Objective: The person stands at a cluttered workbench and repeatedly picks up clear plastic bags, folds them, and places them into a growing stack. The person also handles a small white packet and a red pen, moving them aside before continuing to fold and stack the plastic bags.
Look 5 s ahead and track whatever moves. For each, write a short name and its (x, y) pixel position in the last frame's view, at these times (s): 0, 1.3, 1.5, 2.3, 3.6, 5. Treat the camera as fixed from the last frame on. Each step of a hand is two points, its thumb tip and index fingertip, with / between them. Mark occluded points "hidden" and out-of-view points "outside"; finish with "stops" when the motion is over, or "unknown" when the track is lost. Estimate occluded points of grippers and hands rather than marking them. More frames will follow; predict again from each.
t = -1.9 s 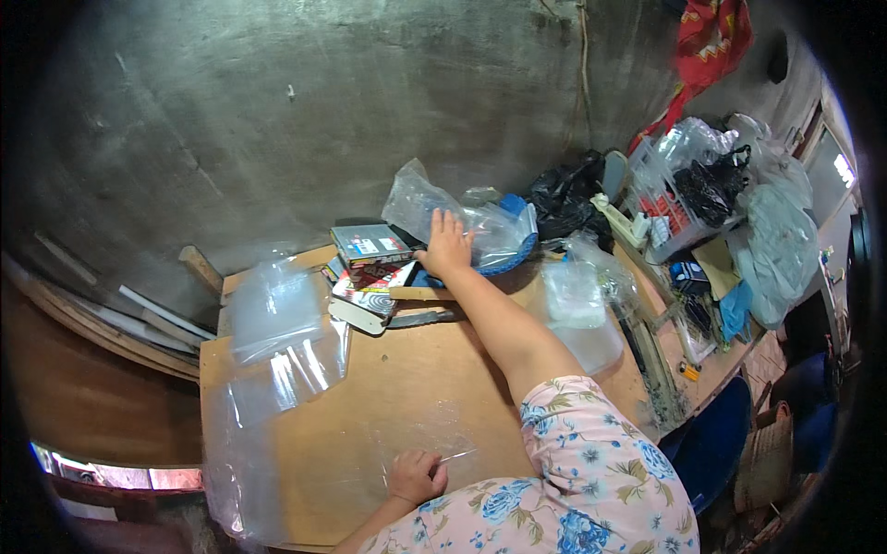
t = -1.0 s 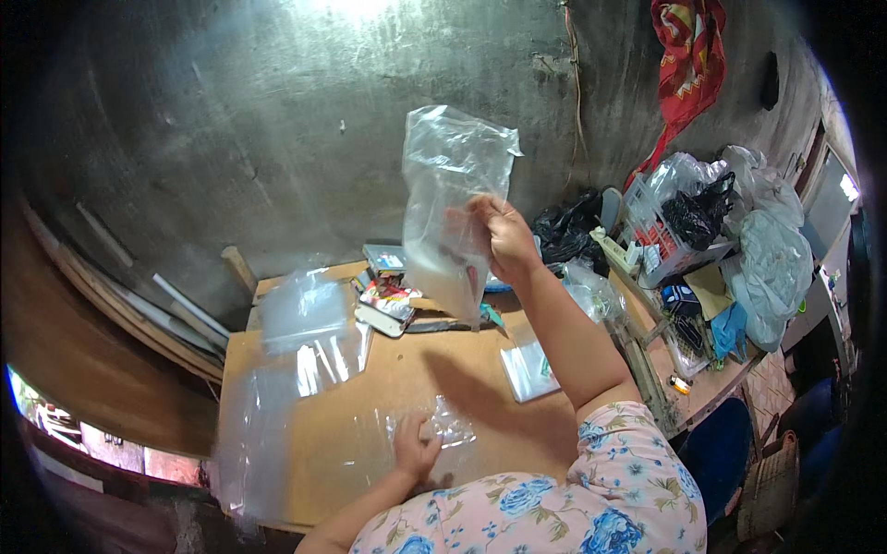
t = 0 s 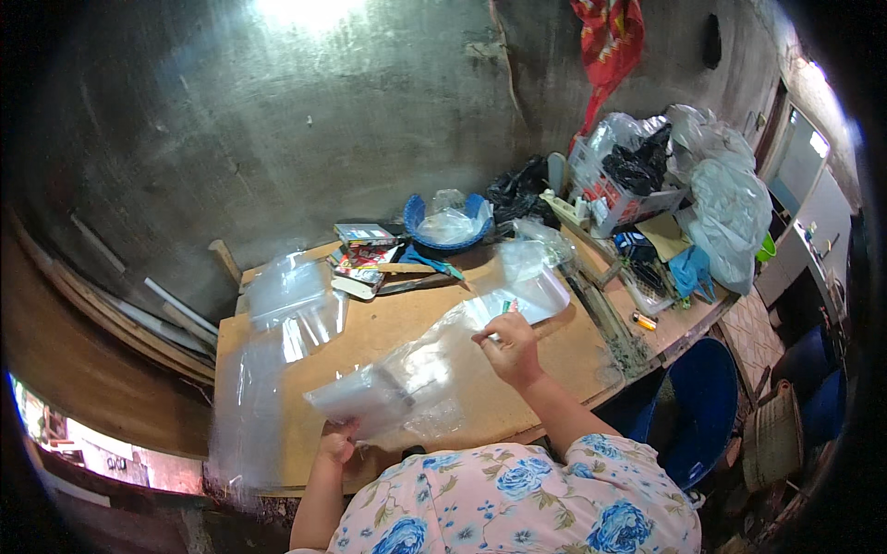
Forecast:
large clear plastic bag: (416, 367) (410, 407) (408, 419) (424, 422) (427, 418) (399, 452)
thick stack of small clear bags: (360, 400) (357, 403) (365, 409) (374, 409) (394, 409) (396, 454)
left hand: (356, 420)/(348, 402) (333, 406)/(339, 394) (343, 414)/(347, 399) (336, 380)/(361, 380) (352, 389)/(374, 391) (354, 448)/(371, 441)
right hand: (477, 341)/(485, 332) (419, 428)/(401, 398) (389, 439)/(384, 399) (409, 412)/(395, 395) (420, 423)/(414, 398) (404, 456)/(403, 432)

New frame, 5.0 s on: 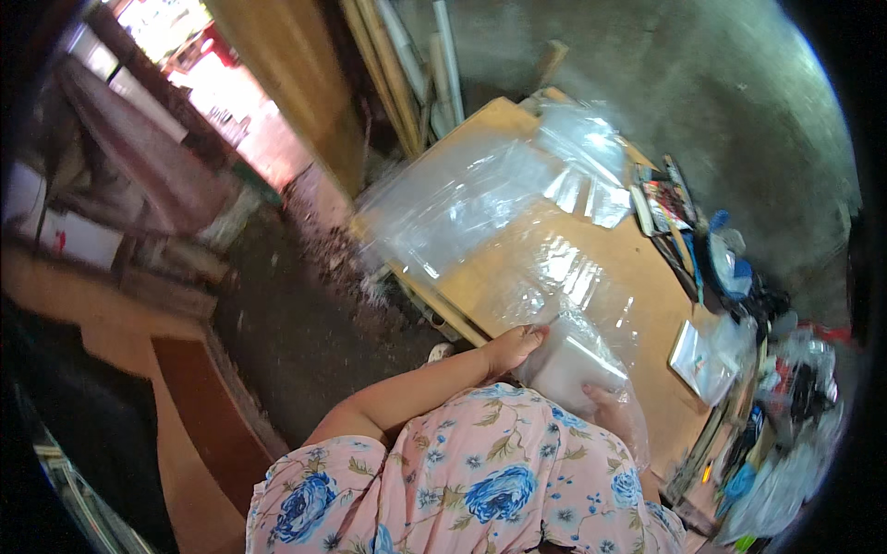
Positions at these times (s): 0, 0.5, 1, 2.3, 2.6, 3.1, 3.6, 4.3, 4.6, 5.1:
large clear plastic bag: (585, 378) (511, 409) (355, 373) (603, 400) (635, 395) (616, 269) (620, 262) stops
thick stack of small clear bags: (575, 374) (511, 404) (361, 338) (602, 326) (625, 350) (675, 368) (673, 342) (663, 319) (661, 309) (664, 324)
left hand: (548, 331)/(558, 338) (459, 398)/(491, 352) (318, 317)/(369, 323) (569, 283)/(575, 286) (596, 294)/(595, 296) (571, 200)/(565, 205) (639, 298)/(640, 274) (655, 290)/(667, 310) (648, 287)/(665, 301) (620, 295)/(633, 312)
right hand: (592, 389)/(596, 364) (512, 403)/(533, 378) (341, 372)/(366, 348) (595, 365)/(614, 334) (632, 371)/(641, 352) (677, 381)/(681, 374) (673, 361)/(678, 354) (684, 327)/(687, 314) (679, 332)/(681, 311) (668, 345)/(681, 324)

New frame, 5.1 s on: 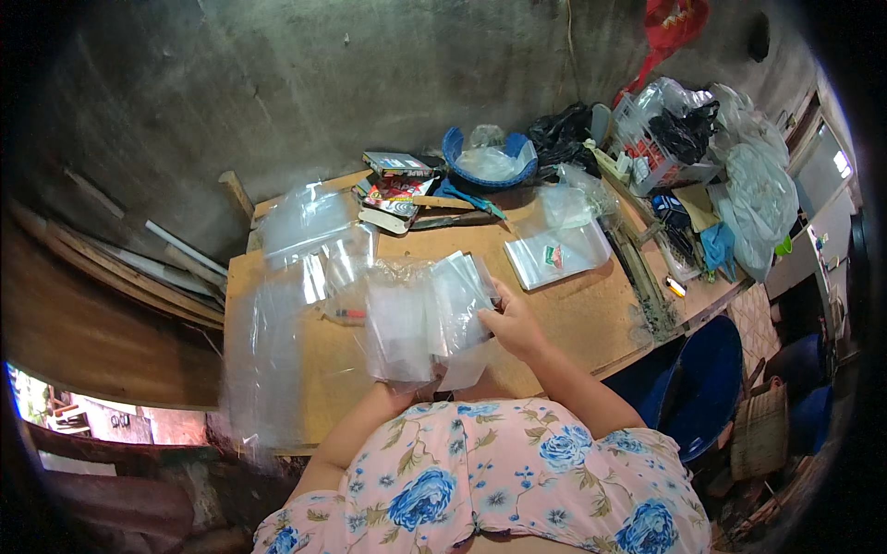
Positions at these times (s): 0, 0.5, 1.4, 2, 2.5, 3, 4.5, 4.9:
thick stack of small clear bags: (460, 302) (442, 327) (265, 375) (295, 371) (304, 368) (284, 369) (257, 404) (262, 392)
folded bundle of clear bags: (398, 330) (363, 357) (361, 358) (357, 355) (390, 340) (398, 347) hidden hidden
left hand: (406, 323)/(435, 316) (420, 324)/(441, 321) (258, 386)/(268, 375) (290, 380)/(299, 371) (293, 375)/(309, 368) (272, 384)/(285, 371) (244, 414)/(254, 398) (258, 408)/(268, 394)
right hand: (479, 313)/(478, 280) (471, 331)/(465, 304) (383, 355)/(405, 334) (370, 353)/(391, 336) (407, 338)/(415, 323) (417, 348)/(419, 325) (361, 344)/(366, 344) (363, 332)/(359, 325)

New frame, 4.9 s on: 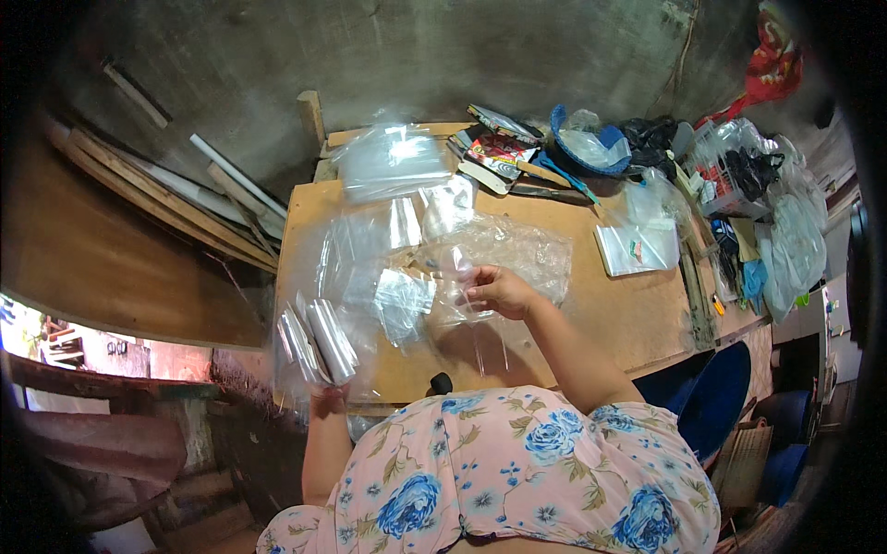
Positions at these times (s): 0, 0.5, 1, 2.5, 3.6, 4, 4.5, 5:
thick stack of small clear bags: (322, 341) (339, 341) (329, 337) (351, 337) (345, 339) (336, 347) (326, 354) (327, 363)
small clear plastic bag: (455, 288) (538, 217) (547, 210) stops
small clear plastic bag: (405, 294) (405, 294) (399, 292) (415, 298) (542, 201) (573, 209) hidden hidden
left hand: (316, 359)/(328, 343) (334, 356)/(345, 341) (323, 342)/(331, 325) (337, 349)/(351, 331) (327, 347)/(340, 323) (319, 361)/(334, 343) (308, 369)/(322, 348) (310, 379)/(321, 357)
right hand: (468, 288)/(461, 280) (557, 218)/(558, 210) (405, 337)/(398, 304) (429, 283)/(436, 277) (554, 207)/(556, 202) (579, 209)/(577, 209) (420, 333)/(411, 309) (412, 304)/(413, 305)

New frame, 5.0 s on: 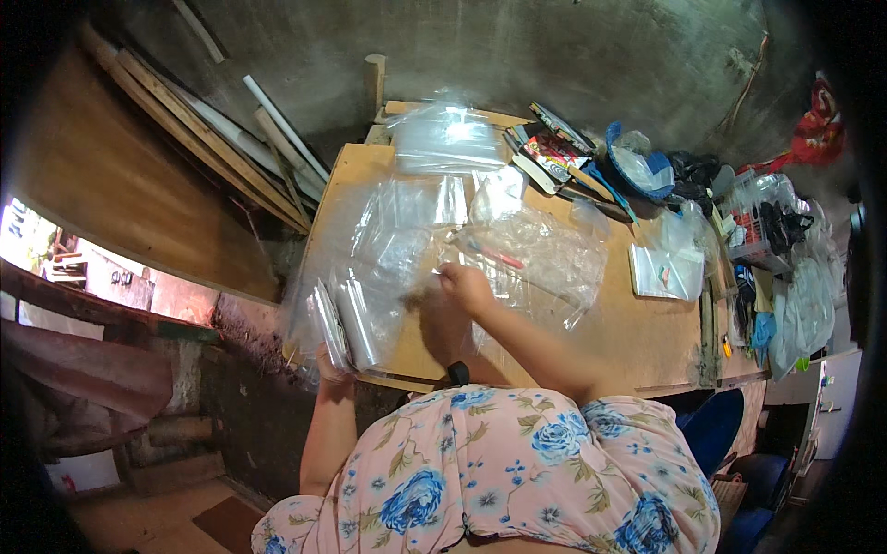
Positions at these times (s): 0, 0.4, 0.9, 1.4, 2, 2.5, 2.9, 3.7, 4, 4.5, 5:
thick stack of small clear bags: (346, 324) (354, 316) (374, 350) (344, 398) (376, 433) (441, 526) (467, 514) (572, 324) (567, 310) (555, 311) (556, 314)
small clear plastic bag: (427, 288) (522, 241) (597, 229) (618, 250) stops
thin bundle of small clear bags: hidden hidden hidden hidden hidden hidden hidden hidden hidden (647, 312) (686, 330)
left hand: (326, 337)/(341, 317) (339, 345)/(346, 320) (349, 358)/(360, 329) (324, 410)/(324, 378) (359, 432)/(364, 411) (424, 491)/(416, 471) (443, 475)/(438, 455) (536, 321)/(528, 310) (541, 309)/(530, 305) (522, 312)/(519, 309) (520, 312)/(515, 308)
right hand: (446, 281)/(446, 283) (541, 236)/(536, 235) (588, 245)/(602, 230) (494, 339)/(489, 335) (606, 274)/(619, 250) (455, 504)/(464, 465) (486, 466)/(490, 443) (569, 326)/(572, 312) (550, 322)/(561, 308) (604, 322)/(608, 310) (638, 327)/(657, 317)

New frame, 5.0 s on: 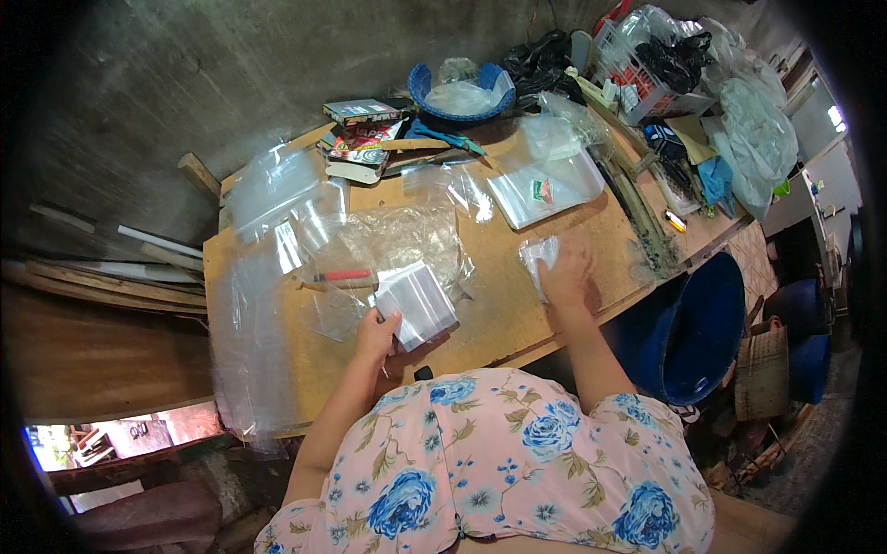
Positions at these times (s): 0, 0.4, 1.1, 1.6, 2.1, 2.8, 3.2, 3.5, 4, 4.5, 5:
thick stack of small clear bags: (416, 305) (411, 306) (439, 331) (437, 325) (476, 289) (518, 276) stops
folded bundle of clear bags: hidden hidden hidden hidden (417, 325) (411, 315) (409, 308) (402, 313) (385, 303) (353, 301) (319, 309)
folded bundle of clear bags: hidden hidden hidden hidden hidden hidden (459, 292) (460, 290) (395, 301) (409, 286) (410, 284)
left hand: (397, 312)/(395, 309) (396, 315)/(394, 310) (413, 348)/(416, 339) (412, 347)/(421, 327) (407, 326)/(402, 303) (396, 311)/(385, 292) (403, 315)/(384, 287) (376, 322)/(362, 294) (377, 330)/(371, 282) (331, 317)/(347, 300) (316, 331)/(327, 311)
right hand: (535, 263)/(553, 241) (427, 315)/(442, 276) (451, 329)/(456, 314) (450, 327)/(448, 310) (489, 291)/(488, 277) (420, 328)/(433, 287) (471, 302)/(470, 283) (475, 295)/(467, 280) (393, 303)/(384, 292) (418, 283)/(409, 273) (410, 287)/(402, 279)

